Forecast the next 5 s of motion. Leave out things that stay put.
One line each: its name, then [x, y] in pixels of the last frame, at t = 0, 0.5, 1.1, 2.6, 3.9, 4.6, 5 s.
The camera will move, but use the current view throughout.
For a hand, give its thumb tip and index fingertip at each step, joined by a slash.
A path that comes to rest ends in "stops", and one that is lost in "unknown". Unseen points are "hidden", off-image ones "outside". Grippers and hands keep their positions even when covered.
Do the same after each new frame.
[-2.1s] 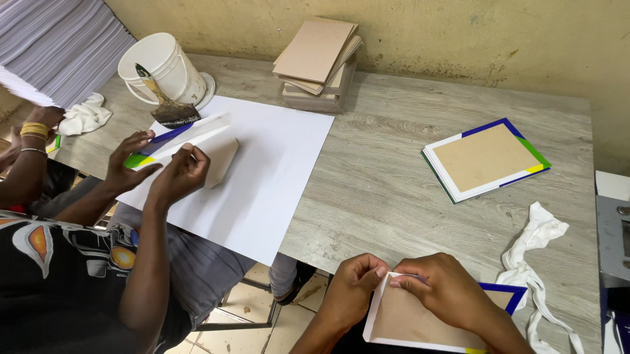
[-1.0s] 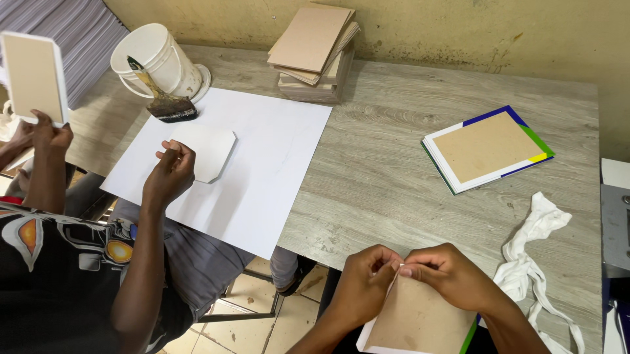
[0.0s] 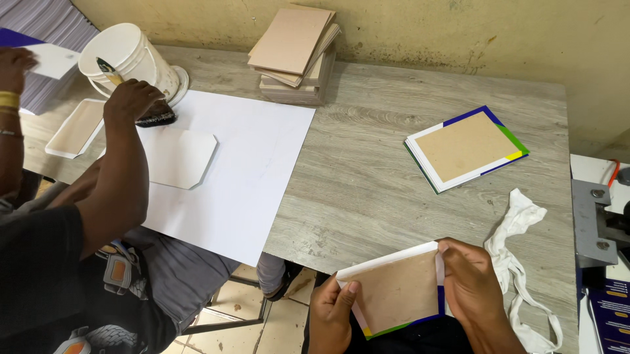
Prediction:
cardboard cover wrapped in blue, green and white paper: [396, 291] [389, 296] [386, 312] [386, 315] [391, 257] [366, 251] [356, 241]
left hand: [355, 280]/[366, 274] [348, 280]/[357, 270] [375, 290]/[385, 284] [343, 264]/[333, 289] [396, 228]/[372, 191] [389, 239]/[410, 219] [383, 246]/[404, 232]
right hand: [440, 243]/[452, 270] [441, 254]/[454, 273] [387, 291]/[375, 262] [462, 272]/[434, 273] [411, 236]/[426, 214] [402, 255]/[416, 233] [468, 287]/[467, 275]

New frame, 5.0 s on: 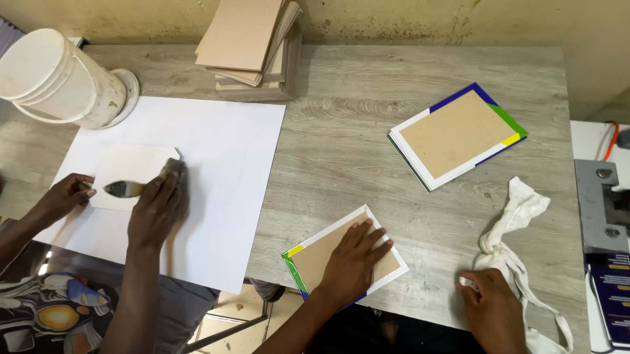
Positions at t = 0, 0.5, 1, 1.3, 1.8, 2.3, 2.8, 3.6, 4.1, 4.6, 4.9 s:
cardboard cover wrapped in blue, green and white paper: [340, 258] [335, 261] [336, 261] [334, 258] [336, 259] [326, 270] [297, 271] [330, 266] [425, 210] [451, 139] [436, 150]
stack of blue, green and white covers: [457, 136] [457, 136] [457, 136] [457, 136] [457, 136] [457, 136] [457, 136] [457, 136] [457, 136] [457, 136] [445, 144]
white cloth rag: [507, 254] [448, 234] [432, 213] [465, 229] [460, 229] [532, 265] [527, 265] [518, 269] stops
left hand: [369, 259]/[390, 242] [356, 257]/[369, 246] [356, 263]/[369, 247] [355, 261]/[369, 246] [356, 258]/[370, 246] [280, 283]/[278, 271] [241, 304]/[262, 299] [303, 309]/[315, 336] [372, 290]/[392, 318] [396, 228]/[395, 213] [412, 174]/[411, 174]
right hand: [464, 289]/[462, 276] [396, 266]/[398, 269] [367, 214]/[367, 220] [393, 242]/[392, 249] [389, 250]/[398, 255] [502, 283]/[488, 299] [489, 289]/[482, 293] [380, 314]/[381, 293] [439, 269]/[424, 295] [470, 117]/[488, 100] [479, 116]/[496, 128]

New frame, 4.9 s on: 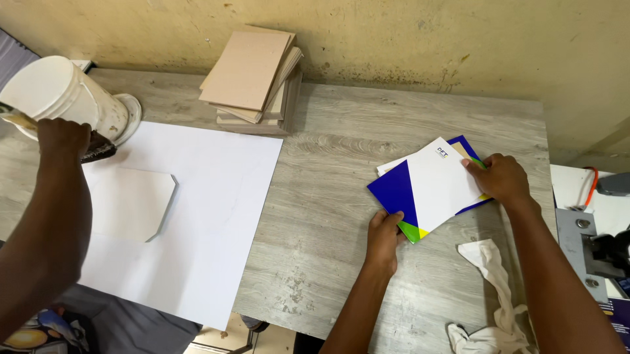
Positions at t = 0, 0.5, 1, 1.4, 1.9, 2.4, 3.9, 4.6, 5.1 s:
cardboard cover wrapped in blue, green and white paper: [425, 190] [429, 206] [390, 238] hidden hidden hidden hidden hidden hidden
stack of blue, green and white covers: [433, 185] [437, 205] [396, 236] [346, 284] [351, 287] [349, 291] [354, 308] [368, 323] [386, 322]
left hand: [401, 213]/[400, 212] [401, 217]/[391, 213] [354, 260]/[349, 233] [299, 311]/[290, 261] [299, 287]/[302, 279] [295, 294]/[293, 262] [296, 317]/[285, 280] [327, 340]/[320, 316] [359, 336]/[354, 320]
right hand: [466, 160]/[483, 171] [472, 175]/[489, 199] [429, 211]/[429, 201] [385, 289]/[390, 244] [390, 276]/[394, 268] [390, 286]/[404, 247] [399, 303]/[412, 275] [395, 316]/[411, 294] [404, 334]/[446, 265]

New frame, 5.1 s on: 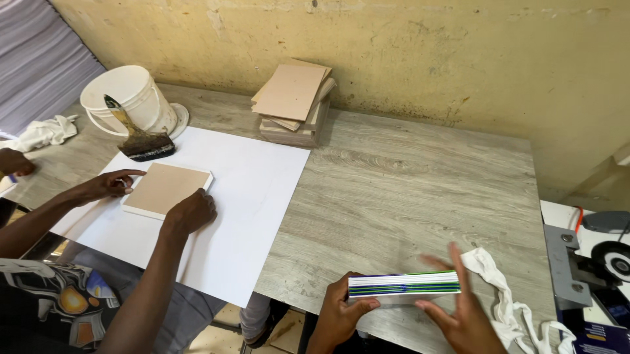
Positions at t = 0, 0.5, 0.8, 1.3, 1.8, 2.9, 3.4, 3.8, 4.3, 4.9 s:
stack of blue, green and white covers: [404, 285] [403, 285] [402, 283] [383, 288] [408, 290] [404, 283] [418, 276] [418, 277] [407, 281] [412, 283]
left hand: [379, 300]/[373, 290] [381, 297]/[373, 284] [380, 294]/[375, 282] [366, 295]/[359, 281] [346, 290]/[342, 260] [434, 315]/[427, 264] [387, 252]/[378, 241] [358, 272]/[349, 244] [357, 281]/[340, 282] [392, 293]/[381, 259]
right hand: [417, 304]/[453, 243] [417, 294]/[417, 283] [416, 294]/[414, 288] [417, 319]/[421, 302] [437, 316]/[440, 308] [436, 302]/[434, 288] [491, 345]/[454, 290] [455, 306]/[470, 316] [440, 300]/[439, 289] [439, 301]/[437, 290]

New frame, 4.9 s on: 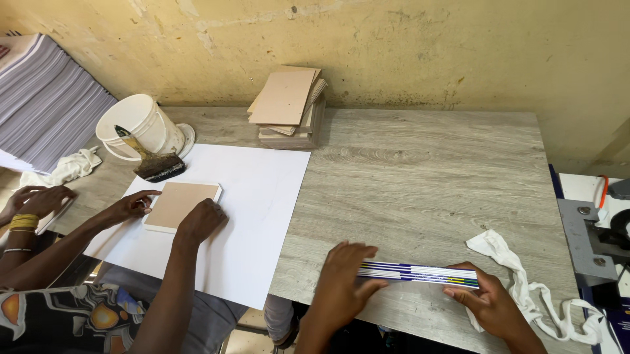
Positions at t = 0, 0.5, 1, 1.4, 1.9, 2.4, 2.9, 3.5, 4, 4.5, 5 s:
stack of blue, green and white covers: [413, 274] [437, 271] [415, 282] [392, 275] [403, 281] [397, 289] [396, 290] [388, 297] [396, 332] [439, 210] [446, 177]
cardboard cover with white paper flaps: [182, 206] [182, 206] [182, 206] [182, 206] [182, 206] [182, 206] [182, 206] [182, 206] [182, 206] [182, 206] [306, 207]
left hand: [389, 284]/[377, 252] [395, 275]/[392, 257] [379, 286]/[376, 276] [366, 279]/[361, 263] [335, 285]/[329, 261] [320, 264]/[348, 280] [319, 267]/[350, 283] [353, 309]/[348, 298] [280, 270]/[275, 265] [325, 261]/[314, 241] [326, 254]/[324, 238]
right hand: [445, 291]/[444, 280] [447, 305]/[458, 257] [426, 301]/[421, 299] [421, 304]/[422, 282] [444, 304]/[447, 286] [436, 304]/[432, 287] [447, 272]/[426, 285] [443, 269]/[425, 286] [437, 338]/[426, 312] [469, 227]/[472, 220] [468, 191]/[470, 189]

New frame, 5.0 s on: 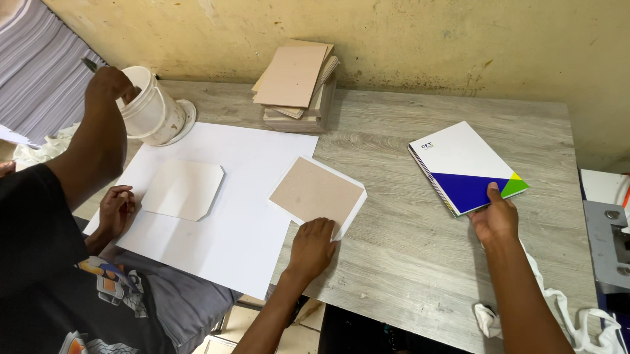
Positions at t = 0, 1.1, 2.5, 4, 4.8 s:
cardboard cover with white paper flaps: [318, 197] [314, 204] outside [406, 276] [434, 260]
left hand: [333, 243]/[333, 226] [330, 241]/[330, 242] [361, 293]/[363, 275] [366, 254]/[369, 247] [406, 288]/[424, 266]
right hand: [489, 184]/[491, 181] [489, 183]/[480, 205] [436, 297]/[441, 290] [434, 278]/[426, 257] [488, 333]/[486, 307]

